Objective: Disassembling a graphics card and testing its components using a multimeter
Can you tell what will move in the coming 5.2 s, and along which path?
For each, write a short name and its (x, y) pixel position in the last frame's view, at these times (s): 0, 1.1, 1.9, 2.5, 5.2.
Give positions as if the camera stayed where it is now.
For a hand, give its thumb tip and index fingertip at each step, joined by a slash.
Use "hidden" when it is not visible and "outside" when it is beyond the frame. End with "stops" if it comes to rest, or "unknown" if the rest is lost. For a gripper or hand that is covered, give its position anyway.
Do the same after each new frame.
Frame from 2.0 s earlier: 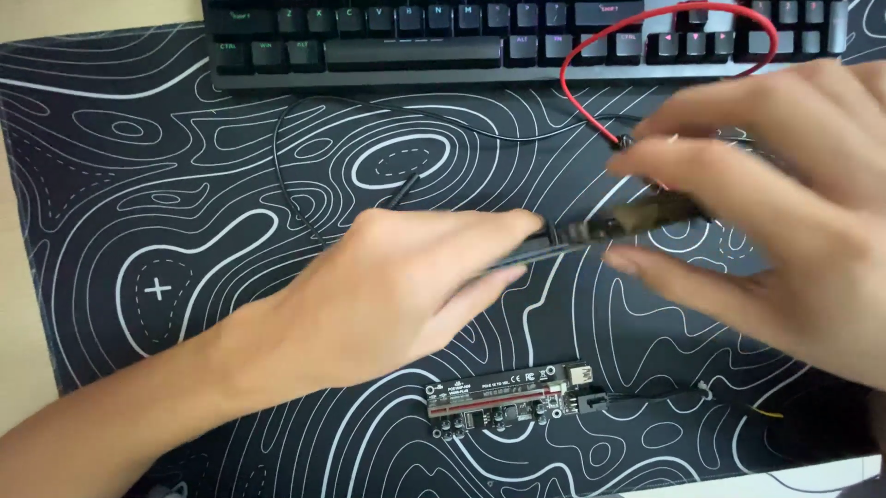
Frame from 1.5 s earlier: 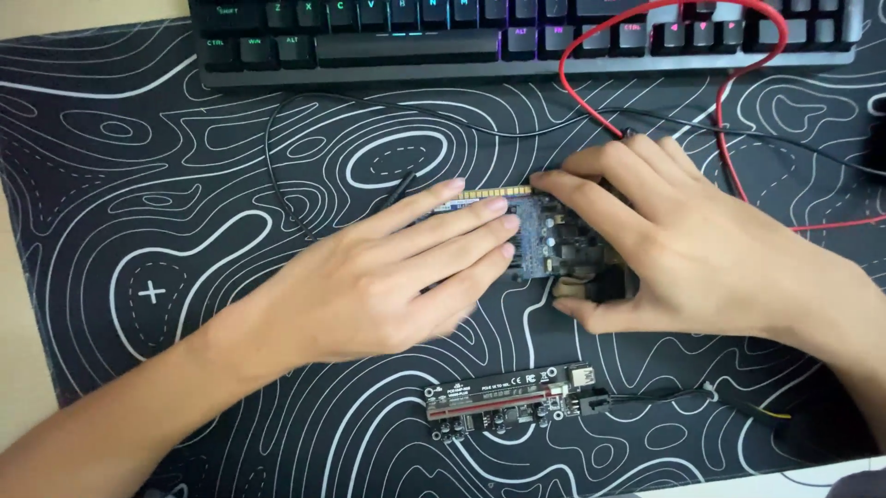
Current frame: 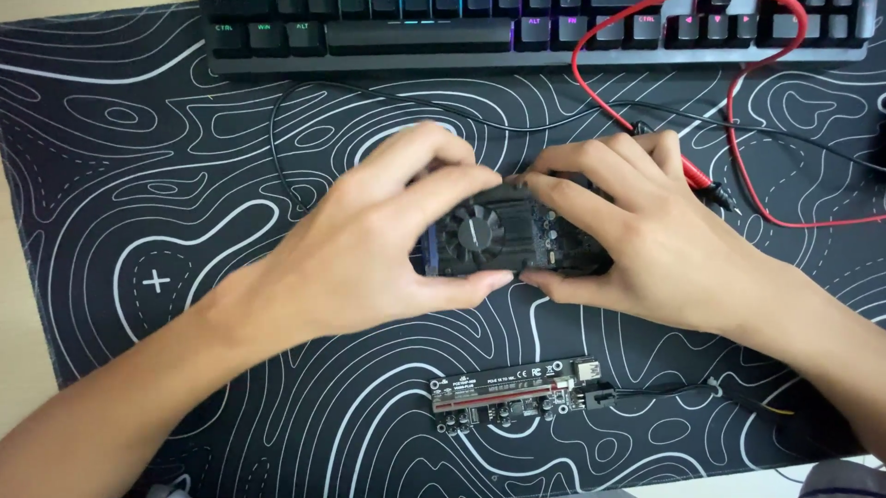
blue graphics card: (543, 235) (534, 267) (556, 264) stops
black heatsink with fan: (485, 232) (485, 196) (533, 167) (513, 195) (500, 174)
left hand: (502, 276)/(496, 184) (473, 144)/(466, 225) (471, 236)/(459, 181) (492, 238)/(475, 152) (410, 241)/(387, 125)
right hand: (527, 281)/(529, 188) (548, 265)/(541, 124) (547, 218)/(575, 125) (542, 244)/(554, 139) unknown

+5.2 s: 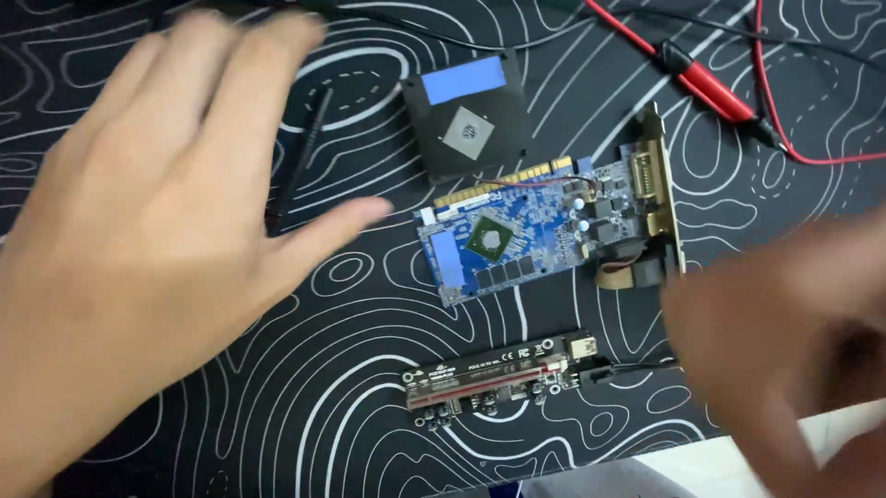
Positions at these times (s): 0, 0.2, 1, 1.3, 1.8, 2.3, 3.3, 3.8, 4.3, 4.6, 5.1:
black multimeter probe: (299, 159) (309, 157) (359, 206) (387, 222) (367, 224) (380, 228) (387, 226) (377, 233) (388, 224) (385, 219) (389, 227)
red multimeter probe: (713, 91) (713, 91) (764, 103) (686, 145) (573, 177) (566, 175) (580, 177) (603, 180) (603, 181) (602, 180) (616, 188)
left hand: (361, 220)/(307, 66) (299, 189)/(284, 147) (404, 270)/(421, 236) (422, 258)/(441, 226) (425, 233)/(436, 225) (431, 235)/(443, 230) (438, 239)/(451, 232) (447, 244)/(457, 236) (439, 242)/(456, 230) (440, 240)/(454, 232) (439, 250)/(458, 238)

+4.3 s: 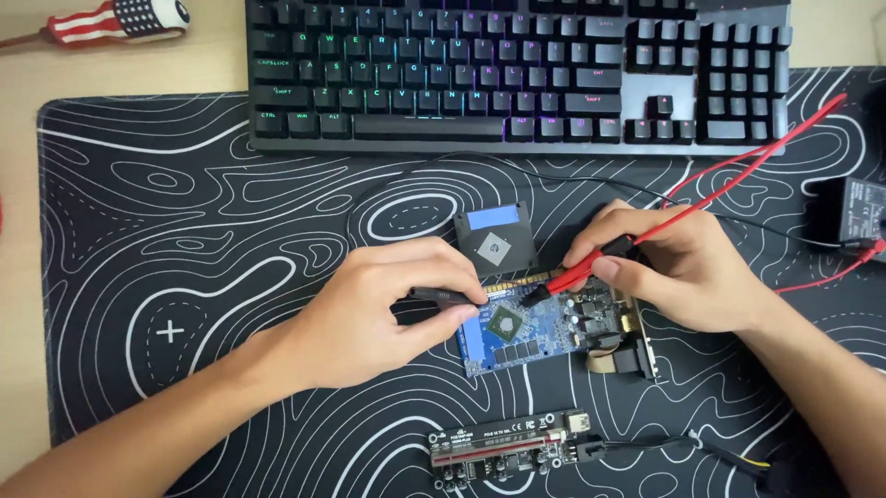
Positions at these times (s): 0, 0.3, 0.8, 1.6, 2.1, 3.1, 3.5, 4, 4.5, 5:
red multimeter probe: (576, 273) (574, 272) (572, 274) (590, 270) (588, 272) (594, 275) (597, 272) (639, 262) hidden hidden
left hand: (474, 312)/(486, 305) (476, 310)/(486, 306) (473, 318)/(487, 311) (474, 318)/(485, 313) (473, 321)/(487, 313) (474, 320)/(487, 312) (473, 319)/(486, 313) (462, 299)/(470, 301) (448, 264)/(471, 221) (445, 265)/(464, 222)
right hand: (596, 259)/(570, 261) (596, 259)/(568, 259) (592, 263)/(567, 263) (588, 289)/(580, 277) (585, 292)/(570, 273) (594, 285)/(582, 277) (599, 280)/(586, 273) (637, 244)/(620, 263) (562, 245)/(520, 211) (559, 252)/(518, 215)

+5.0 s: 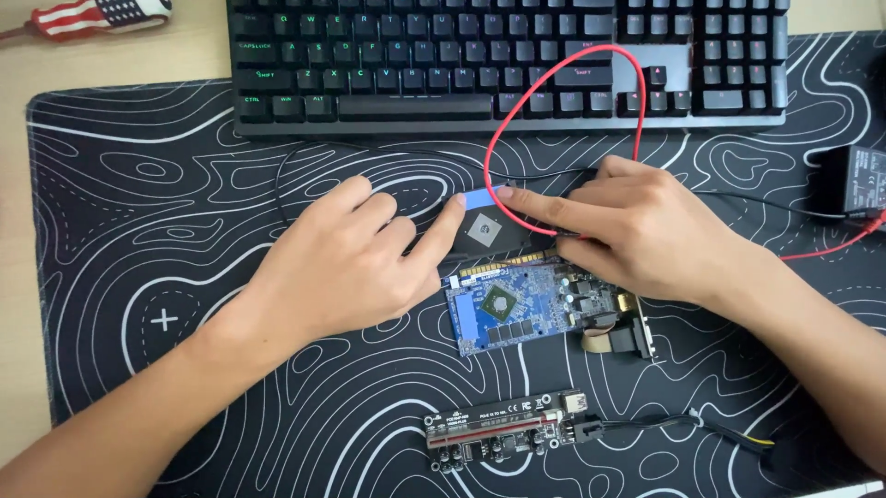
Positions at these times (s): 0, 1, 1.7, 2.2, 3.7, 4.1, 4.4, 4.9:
black multimeter probe: hidden hidden (362, 199) hidden (422, 259) stops
red multimeter probe: hidden (598, 225) (647, 204) (622, 211) (658, 206) (667, 202) (662, 206) (658, 207)
left hand: (436, 247)/(455, 203) (432, 236)/(469, 197) (435, 215)/(434, 220) (474, 259)/(440, 196) (466, 255)/(429, 204) (453, 296)/(442, 282) (456, 304)/(440, 286) (468, 324)/(444, 295)
right hand: (554, 232)/(509, 194) (564, 222)/(518, 189) (591, 199)/(562, 190) (575, 208)/(543, 186) (606, 196)/(590, 183) (618, 206)/(629, 177) (612, 207)/(625, 183) (608, 207)/(622, 185)

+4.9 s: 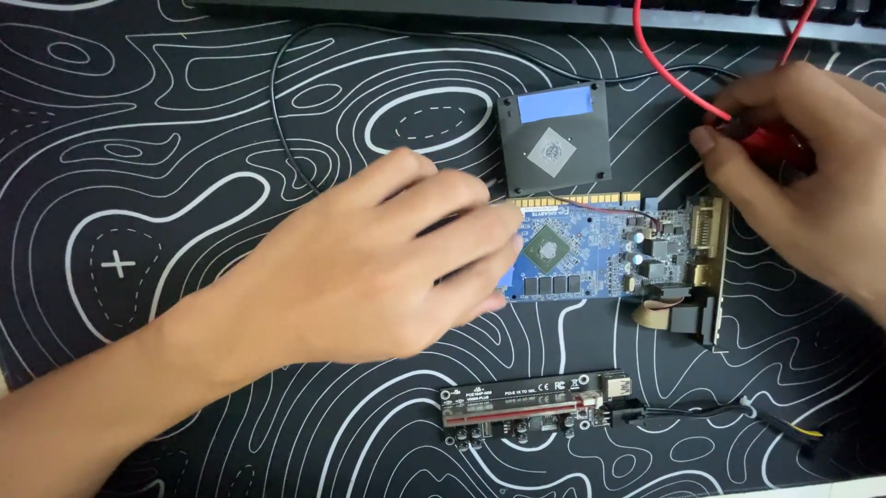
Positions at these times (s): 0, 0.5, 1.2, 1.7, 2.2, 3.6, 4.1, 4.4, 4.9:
red multimeter probe: (773, 144) (770, 143) (768, 142) (764, 145) (740, 147) stops
blue thermal pad: (507, 273) (508, 241) (502, 272) hidden hidden (506, 261) (503, 274) (504, 266) (507, 267)
left hand: (511, 283)/(487, 249) (520, 339)/(449, 306) (486, 238)/(481, 243) (479, 286)/(471, 332) (517, 300)/(534, 263) (500, 265)/(520, 233) (507, 305)/(537, 250) (504, 284)/(533, 232) (507, 278)/(534, 228)
right hand: (699, 138)/(727, 108) (706, 129)/(727, 111) (705, 132)/(723, 111) (700, 134)/(720, 112) (688, 146)/(714, 113) stops

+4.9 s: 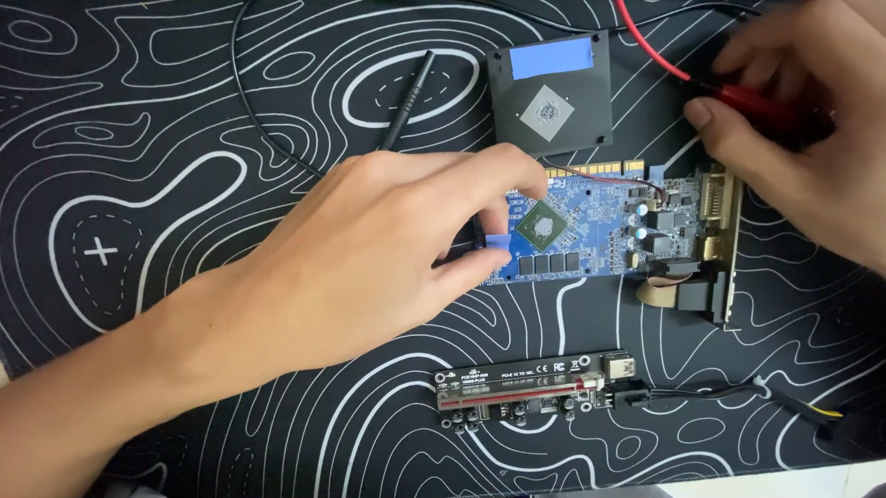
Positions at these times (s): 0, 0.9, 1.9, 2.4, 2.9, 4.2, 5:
black heatsink with fan: (550, 100) (550, 100) (550, 100) (550, 100) (550, 100) (550, 100) (575, 120)
blue thermal pad: (498, 242) (496, 231) (499, 221) (501, 221) (495, 219) hidden (502, 247)
left hand: (503, 255)/(531, 200) (493, 267)/(501, 196) (504, 325)/(448, 282) (506, 321)/(485, 267) (509, 335)/(510, 274) (516, 381)/(592, 237) (536, 163)/(529, 61)

